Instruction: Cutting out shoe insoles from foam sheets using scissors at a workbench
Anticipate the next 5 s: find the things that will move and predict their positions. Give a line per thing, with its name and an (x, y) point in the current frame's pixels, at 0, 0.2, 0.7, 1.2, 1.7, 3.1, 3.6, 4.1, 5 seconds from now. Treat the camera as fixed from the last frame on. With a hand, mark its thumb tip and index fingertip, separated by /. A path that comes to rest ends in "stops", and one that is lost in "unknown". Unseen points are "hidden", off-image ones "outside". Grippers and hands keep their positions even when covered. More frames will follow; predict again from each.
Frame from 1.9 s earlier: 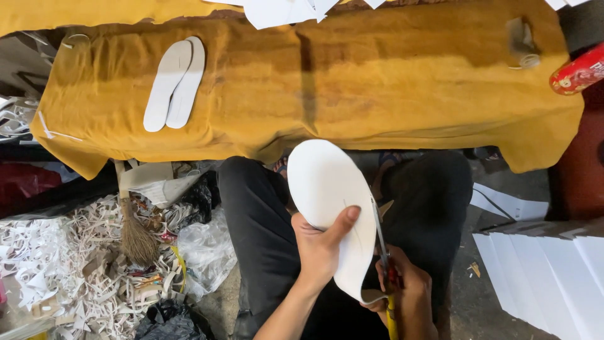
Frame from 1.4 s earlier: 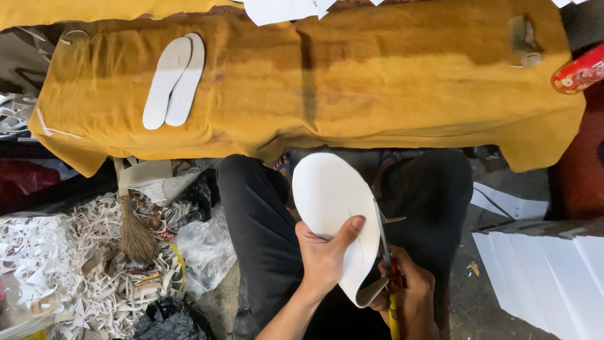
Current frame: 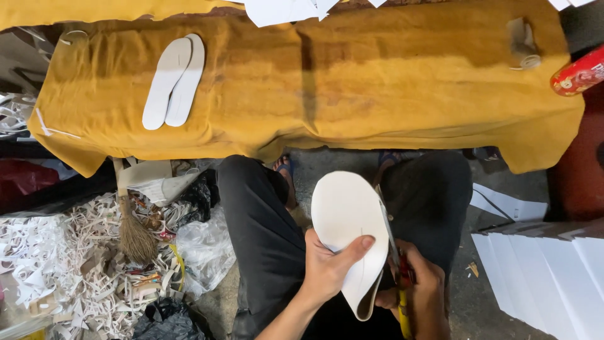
scissors with red and yellow handles: (398, 267) (396, 267) (404, 262) (382, 194) (369, 196) (365, 204) (411, 196) (392, 237) (382, 270)
white foam insole: (353, 236) (351, 235) (350, 229) (281, 166) (175, 74) (166, 85) stops
white foam insole blank: hidden hidden hidden hidden outside outside (342, 230) (334, 241) (341, 224)
left hand: (370, 239)/(366, 229) (368, 238)/(365, 229) (364, 233)/(364, 223) (276, 164)/(297, 156) (180, 87)/(164, 76) outside (323, 258)/(328, 230) (334, 230)/(336, 224) (335, 228)/(335, 223)
right hand: (370, 295)/(389, 246) (364, 290)/(385, 246) (378, 287)/(391, 249) (374, 194)/(365, 195) (360, 192)/(353, 192) (359, 201)/(355, 188) (381, 205)/(385, 193) (359, 250)/(367, 228) (352, 290)/(375, 244)

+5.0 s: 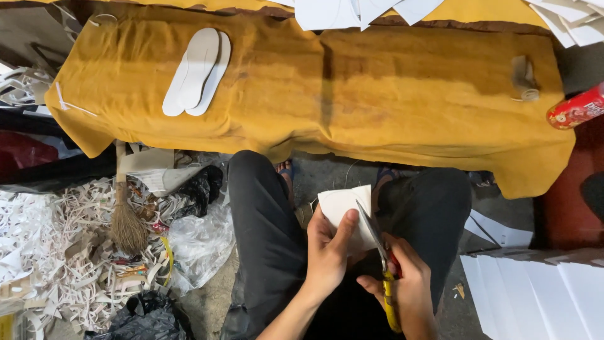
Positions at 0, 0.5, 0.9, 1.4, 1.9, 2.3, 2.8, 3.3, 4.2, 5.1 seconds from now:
scissors with red and yellow handles: (386, 260) (386, 261) (390, 259) (392, 262) (396, 263) (400, 266) (405, 260) (407, 262) (402, 265) (393, 254)
white foam insole blank: (346, 219) (351, 224) (363, 232) (363, 233) (364, 242) (359, 245) (353, 252) (354, 252) (339, 249) (321, 217)
left hand: (351, 212)/(349, 209) (355, 208)/(352, 223) (372, 219)/(376, 226) (371, 221)/(373, 225) (380, 230)/(375, 242) (375, 234)/(362, 245) (379, 244)/(384, 248) (379, 244)/(375, 246) (370, 233)/(349, 239) (383, 224)/(369, 205)
right hand: (357, 276)/(381, 237) (355, 275)/(385, 240) (361, 282)/(383, 236) (363, 281)/(384, 245) (364, 289)/(386, 246) (370, 288)/(391, 248) (375, 299)/(398, 246) (378, 298)/(403, 250) (378, 299)/(399, 249) (367, 290)/(388, 233)

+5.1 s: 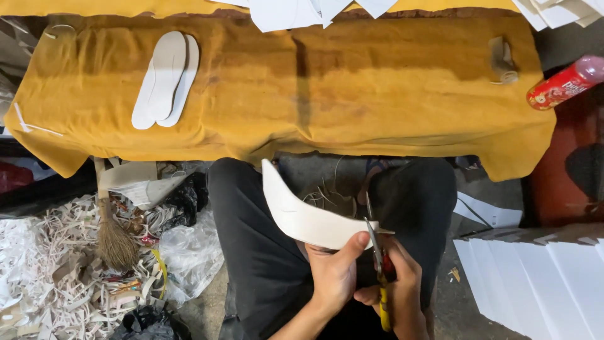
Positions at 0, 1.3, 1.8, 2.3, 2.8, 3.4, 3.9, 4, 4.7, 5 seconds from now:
scissors with red and yellow handles: (379, 258) (391, 267) (390, 271) (391, 268) (387, 269) (390, 266) (376, 277) (371, 279) (408, 256) (394, 264)
white foam insole blank: (307, 222) (295, 200) (310, 202) (317, 199) (298, 177) (317, 188) (300, 200) (312, 200) (346, 224) (367, 216)
left hand: (364, 231)/(350, 211) (359, 236)/(357, 231) (348, 227)/(349, 232) (353, 232)/(355, 226) (340, 224)/(344, 232) (348, 233)/(340, 201) (327, 232)/(306, 207) (337, 233)/(314, 206) (360, 260)/(343, 230) (342, 241)/(337, 230)
right hand: (354, 299)/(373, 235) (365, 301)/(386, 247) (366, 306)/(386, 255) (367, 301)/(386, 255) (360, 308)/(380, 255) (370, 293)/(373, 246) (362, 312)/(358, 259) (344, 305)/(351, 268) (380, 267)/(380, 242) (367, 269)/(370, 268)

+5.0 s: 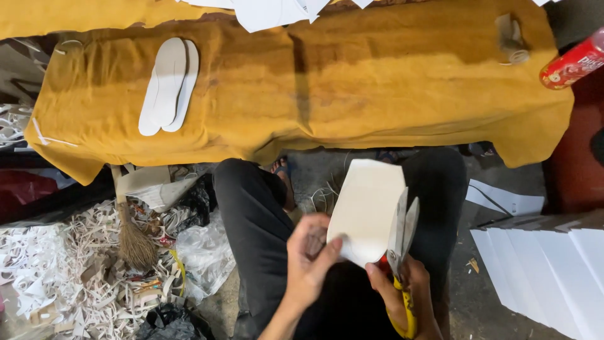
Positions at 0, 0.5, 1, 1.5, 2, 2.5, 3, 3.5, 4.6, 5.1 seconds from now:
scissors with red and yellow handles: (396, 260) (391, 263) (387, 264) (386, 259) (392, 260) (393, 261) (394, 264) (399, 265) (397, 256) (404, 247)
white foam insole blank: (366, 212) (334, 236) (337, 235) (334, 233) (337, 236) (345, 245) (344, 256) (338, 256) (317, 267) (339, 214)
left hand: (339, 239)/(334, 228) (334, 224)/(328, 204) (343, 229)/(340, 241) (343, 226)/(345, 226) (347, 224)/(348, 230) (357, 232)/(357, 238) (359, 236)/(345, 252) (357, 239)/(328, 255) (347, 251)/(313, 253) (273, 213)/(268, 226)
right hand: (368, 265)/(373, 264) (367, 281)/(380, 243) (359, 283)/(377, 246) (358, 282)/(383, 245) (362, 281)/(388, 247) (366, 287)/(387, 244) (367, 292)/(384, 242) (372, 292)/(392, 249) (371, 293)/(392, 244) (375, 276)/(400, 233)

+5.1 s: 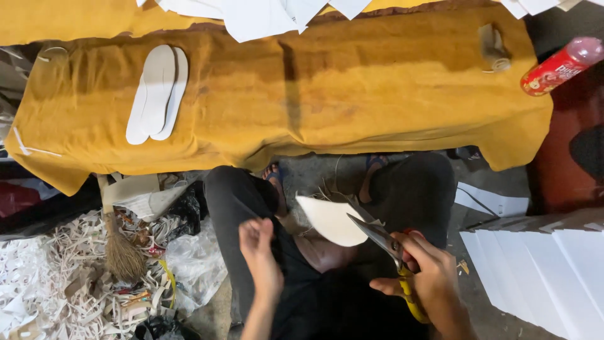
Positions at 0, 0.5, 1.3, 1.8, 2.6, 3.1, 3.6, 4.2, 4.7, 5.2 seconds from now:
scissors with red and yellow handles: (398, 252) (377, 259) (378, 264) (382, 265) (383, 266) (385, 269) (387, 268) (384, 264) stops
white foam insole blank: (332, 221) (306, 206) (308, 216) (291, 216) (274, 211) (297, 206) (304, 207) (294, 203) (289, 201) (298, 202)
left hand: (267, 222)/(261, 235) (346, 225)/(339, 207) (343, 231)/(336, 216) (347, 239)/(339, 230) (333, 232)/(321, 216) (332, 233)/(320, 209) (341, 236)/(331, 212) (336, 235)/(334, 218) (329, 229)/(329, 225) (333, 230)/(332, 217)
right hand: (370, 283)/(393, 239) (348, 288)/(372, 244) (350, 291)/(368, 251) (352, 294)/(373, 242) (354, 299)/(373, 247) (357, 301)/(380, 251) (359, 296)/(382, 251) (357, 302)/(376, 248) (357, 300)/(380, 246) (357, 292)/(380, 249)

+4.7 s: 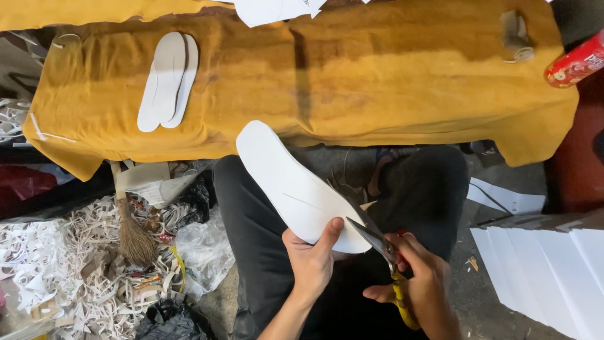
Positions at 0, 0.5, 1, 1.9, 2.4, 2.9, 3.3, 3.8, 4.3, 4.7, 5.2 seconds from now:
scissors with red and yellow handles: (391, 255) (392, 255) (391, 257) (393, 257) (390, 255) (391, 258) (387, 258) (385, 261) (381, 260) stops
white foam insole blank: (297, 191) (306, 191) (310, 189) (317, 191) (316, 193) (321, 196) (317, 203) (321, 203) (322, 206) (329, 209) (332, 207)
left hand: (337, 220)/(337, 216) (341, 221)/(340, 208) (340, 216)/(340, 201) (339, 218)/(342, 208) (344, 221)/(346, 216) (325, 213)/(329, 209) (334, 215)/(337, 219) (338, 215)/(335, 223) (341, 220)/(335, 229) (351, 225)/(346, 228) (341, 219)/(345, 228)
right hand: (363, 291)/(388, 239) (363, 283)/(388, 242) (364, 291)/(389, 244) (364, 286)/(390, 243) (361, 284)/(383, 238) (363, 288)/(386, 247) (358, 289)/(380, 242) (358, 295)/(376, 241) (355, 292)/(371, 241) (359, 292)/(374, 236) (352, 295)/(365, 247)

